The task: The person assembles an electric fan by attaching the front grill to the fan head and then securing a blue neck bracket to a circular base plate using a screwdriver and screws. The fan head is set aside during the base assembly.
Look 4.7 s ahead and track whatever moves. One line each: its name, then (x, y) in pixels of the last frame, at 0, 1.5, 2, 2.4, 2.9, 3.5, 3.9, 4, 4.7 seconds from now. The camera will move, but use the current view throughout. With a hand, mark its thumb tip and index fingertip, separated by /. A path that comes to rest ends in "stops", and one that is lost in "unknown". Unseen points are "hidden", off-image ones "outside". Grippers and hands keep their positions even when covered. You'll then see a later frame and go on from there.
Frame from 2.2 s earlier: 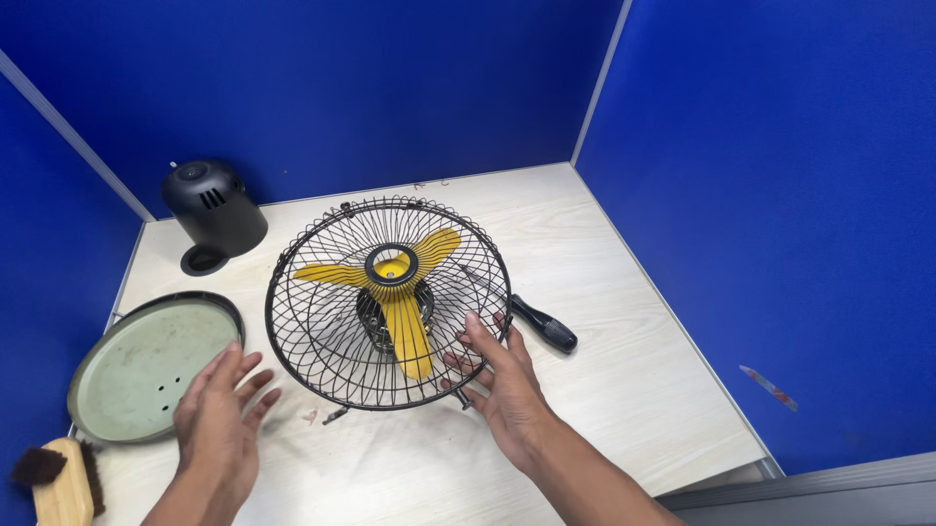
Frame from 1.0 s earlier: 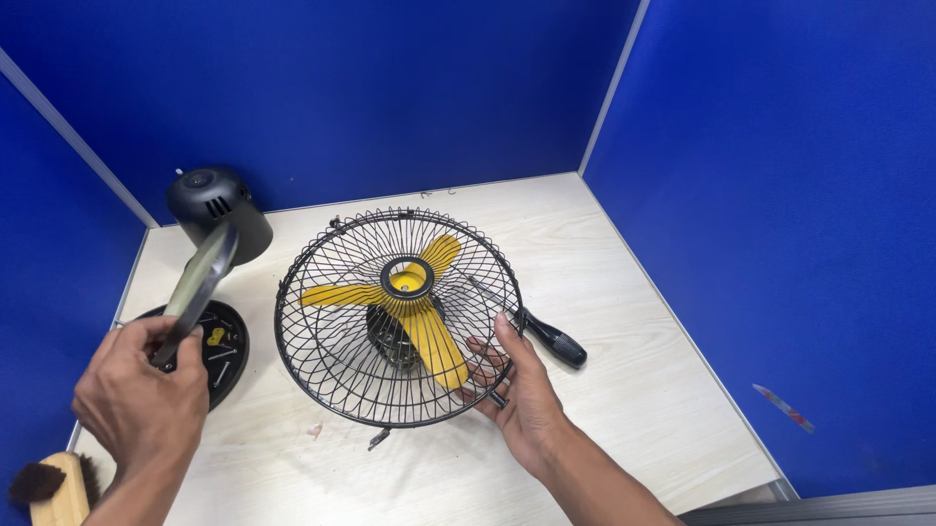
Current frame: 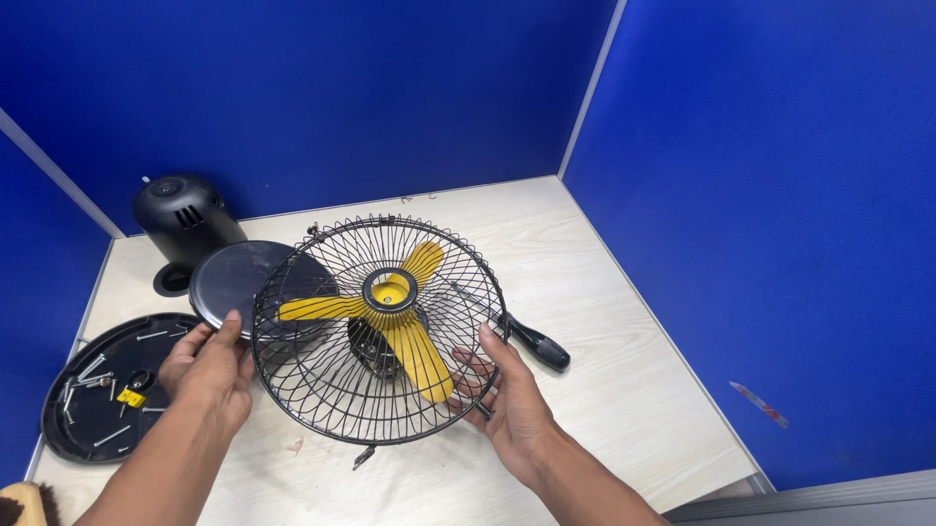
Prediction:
fan head with black wire grill and yellow blades: (380, 330) (381, 330) (380, 331) (381, 331) (381, 332) (380, 330) (376, 331) (376, 332) (410, 320)
round metal base plate: (260, 291) (318, 295) stops
black motor housing: (187, 222) (187, 222) (187, 222) (187, 222) (187, 222) (193, 222) (196, 213) (189, 207) (222, 284)
left hand: (232, 320)/(226, 320) (254, 306)/(279, 325) (230, 304)/(223, 323) (210, 294)/(195, 305) (200, 245)/(130, 265) (220, 207)/(175, 219) (181, 189)/(182, 211) (163, 184)/(172, 207) (154, 294)/(224, 298)
right hand: (483, 320)/(470, 340) (484, 322)/(478, 340) (483, 323)/(473, 345) (480, 330)/(461, 346) (484, 329)/(466, 346) (483, 333)/(473, 343) (477, 322)/(450, 349) (472, 322)/(445, 348) (508, 330)/(478, 337)

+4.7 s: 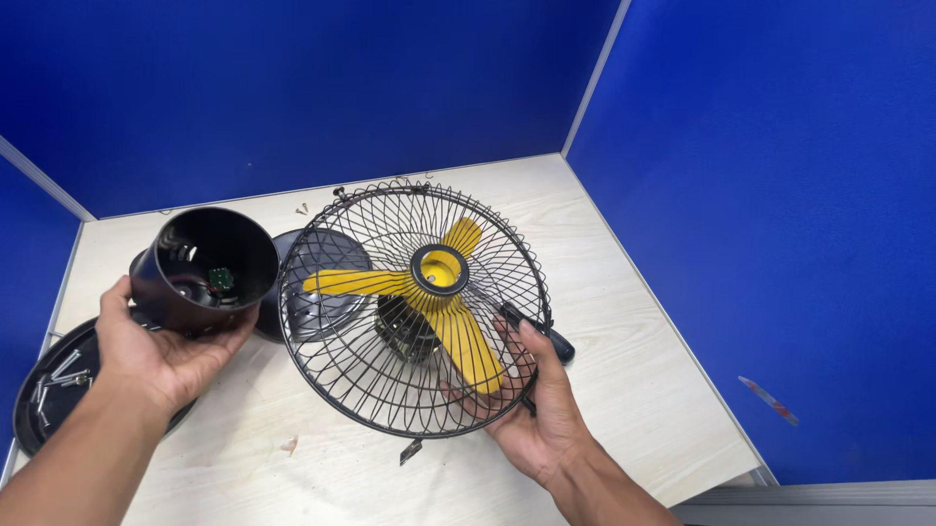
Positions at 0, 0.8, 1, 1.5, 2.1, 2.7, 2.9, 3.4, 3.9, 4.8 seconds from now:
fan head with black wire grill and yellow blades: (414, 310) (362, 211) (359, 235) (359, 281) (361, 297) (353, 316) (372, 316) (382, 318) (363, 306) (394, 319)
black motor housing: (205, 272) (332, 281) (352, 292) (361, 317) (362, 334) (348, 352) (353, 345) (358, 344) (368, 338) (390, 351)
left hand: (127, 280)/(207, 283) (264, 293)/(326, 275) (302, 298)/(357, 278) (312, 322)/(372, 308) (327, 321)/(373, 317) (297, 318)/(347, 315) (298, 320)/(351, 317) (303, 313)/(363, 320) (313, 318)/(369, 319) (347, 321)/(406, 329)
right hand: (521, 321)/(486, 327) (538, 247)/(472, 248) (522, 262)/(470, 263) (498, 286)/(454, 294) (492, 296)/(448, 322) (500, 283)/(520, 278) (447, 303)/(497, 241) (437, 309)/(489, 250) (521, 280)/(467, 308) (540, 300)/(499, 305)

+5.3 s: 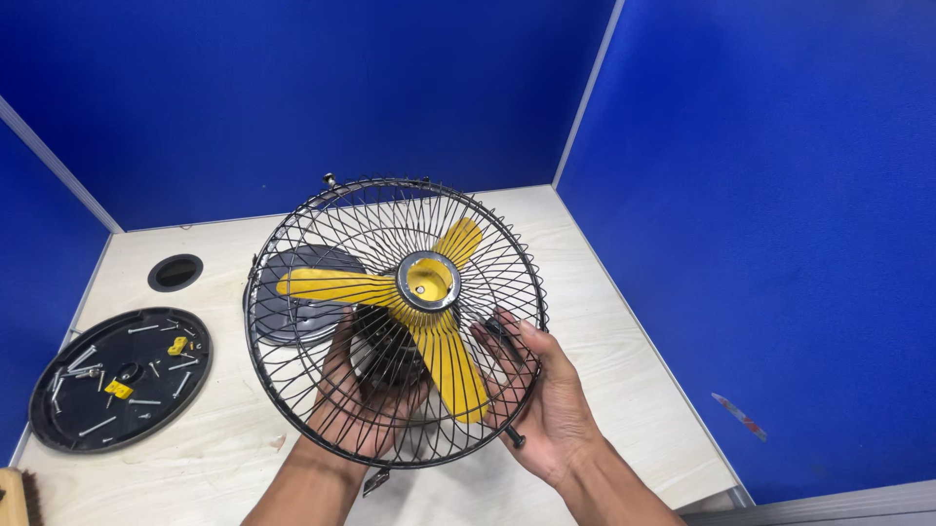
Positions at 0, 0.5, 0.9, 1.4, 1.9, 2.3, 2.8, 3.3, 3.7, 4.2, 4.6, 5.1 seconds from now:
fan head with black wire grill and yellow blades: (395, 321) (436, 329) (454, 332) (465, 327) (458, 330) (461, 335) (479, 328) (496, 322) (512, 319) (529, 315) (564, 306) (584, 306)
black motor housing: (389, 348) (427, 343) (439, 342) (448, 335) (439, 335) (446, 341) (460, 327) (467, 321) (471, 317) (485, 311) (513, 300) (534, 298)
left hand: (349, 310)/(396, 313) (442, 395)/(400, 318) (425, 366)/(413, 329) (410, 334)/(447, 341) (399, 332)/(440, 335) (401, 326)/(440, 328) (409, 308)/(462, 324) (402, 295)/(453, 323) (420, 297)/(455, 318) (441, 300)/(458, 309) (494, 368)/(493, 328) (523, 387)/(533, 354)
right hand: (524, 320)/(493, 319) (591, 294)/(541, 318) (616, 296)/(556, 319) (619, 306)/(561, 316) (618, 294)/(561, 314) (608, 297)/(555, 317) (621, 312)/(565, 321) (640, 316)/(581, 318) (649, 314)/(565, 312) (661, 324)/(576, 320) (695, 331)/(605, 323) (713, 334)/(620, 322)

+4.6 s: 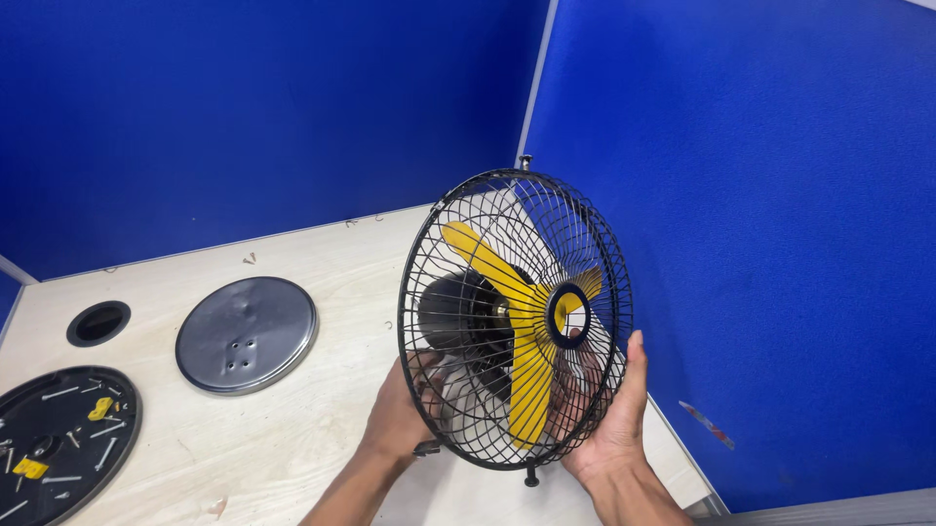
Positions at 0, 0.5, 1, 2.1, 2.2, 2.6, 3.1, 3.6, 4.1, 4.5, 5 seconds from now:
fan head with black wire grill and yellow blades: (515, 319) (535, 315) (539, 317) (525, 292) (524, 292) (517, 282) (514, 273) (512, 270) stops
black motor housing: (464, 317) (484, 314) (497, 309) (515, 290) (514, 290) (509, 280) (503, 267) (498, 261) stops
black-handled screwdriver: hidden (439, 337) (416, 334) (406, 275) stops
left hand: (450, 389)/(448, 346) (481, 405)/(491, 368) (435, 387)/(438, 370) (450, 271)/(445, 265) (472, 284)/(444, 269) (469, 296)/(434, 268) (466, 295)/(439, 267) (464, 301)/(450, 279) (469, 299)/(446, 280) (472, 320)/(441, 291) (473, 331)/(439, 301)
right hand: (643, 334)/(558, 331) (661, 335)/(572, 328) (669, 327)/(587, 323) (655, 296)/(600, 296) (651, 296)/(601, 297) (649, 290)/(594, 288) (649, 284)/(592, 278) (641, 283)/(584, 282) (641, 281)/(584, 285) (638, 284)/(581, 289) (636, 290)/(582, 292)

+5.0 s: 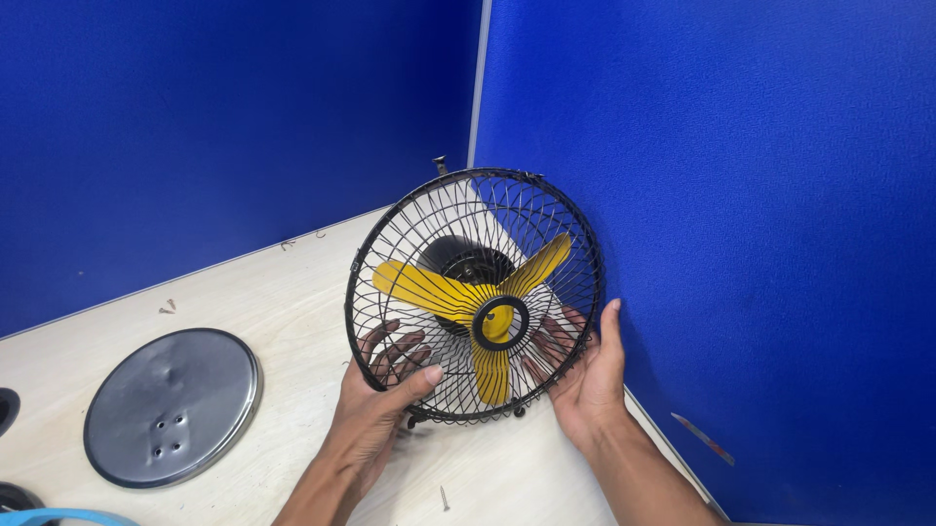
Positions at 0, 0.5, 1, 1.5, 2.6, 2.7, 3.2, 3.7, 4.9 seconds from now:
fan head with black wire grill and yellow blades: (474, 295) (473, 286) (484, 279) (492, 281) (491, 293) stops
black motor housing: (461, 273) (464, 263) (474, 254) (480, 256) (476, 268) stops
blue curved neck bracket with yellow block: (66, 516) (76, 511) (80, 518) (98, 520) (103, 518) (108, 515) (128, 489) outside (326, 486)
left hand: (442, 376)/(404, 334) (443, 372)/(397, 332) (456, 364)/(394, 320) (461, 371)/(364, 317) (207, 520)/(167, 503) outside/(161, 506) outside/(120, 513) outside/(109, 507) (158, 525)/(98, 500)
right hand: (621, 303)/(562, 303) (620, 293)/(562, 294) (616, 304)/(570, 304) (619, 325)/(609, 328) (579, 371)/(578, 409) (576, 374)/(577, 411) (537, 391)/(538, 427) outside/(338, 523) outside/(281, 448)

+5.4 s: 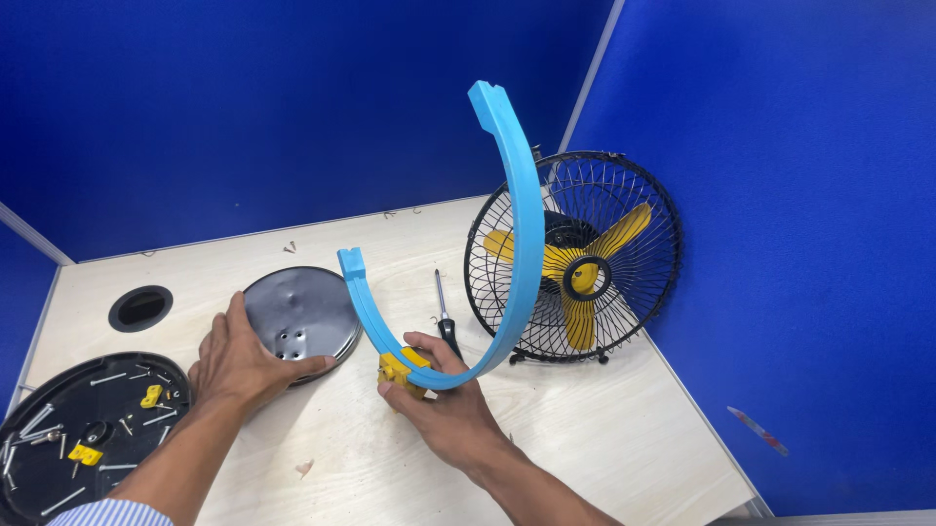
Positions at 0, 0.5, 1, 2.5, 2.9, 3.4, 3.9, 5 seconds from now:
round metal base plate: (297, 324) (301, 323) (294, 357) (334, 386) (327, 395) (310, 403) (324, 409) (328, 409)
blue curved neck bracket with yellow block: (446, 377) (444, 376) (415, 331) (351, 336) (356, 339) (343, 333) (348, 329) (323, 334)
left hand: (334, 369)/(241, 297) (308, 338)/(213, 305) (266, 359)/(233, 358) (270, 380)/(278, 354) (341, 446)/(265, 373) (268, 450)/(281, 396) (274, 469)/(276, 437) (304, 457)/(343, 338)
right hand: (379, 388)/(408, 346) (384, 385)/(412, 342) (354, 347)/(376, 309) (338, 376)/(358, 340) (354, 350)/(355, 344) (346, 348)/(350, 336) (343, 358)/(359, 326) (337, 380)/(347, 324)

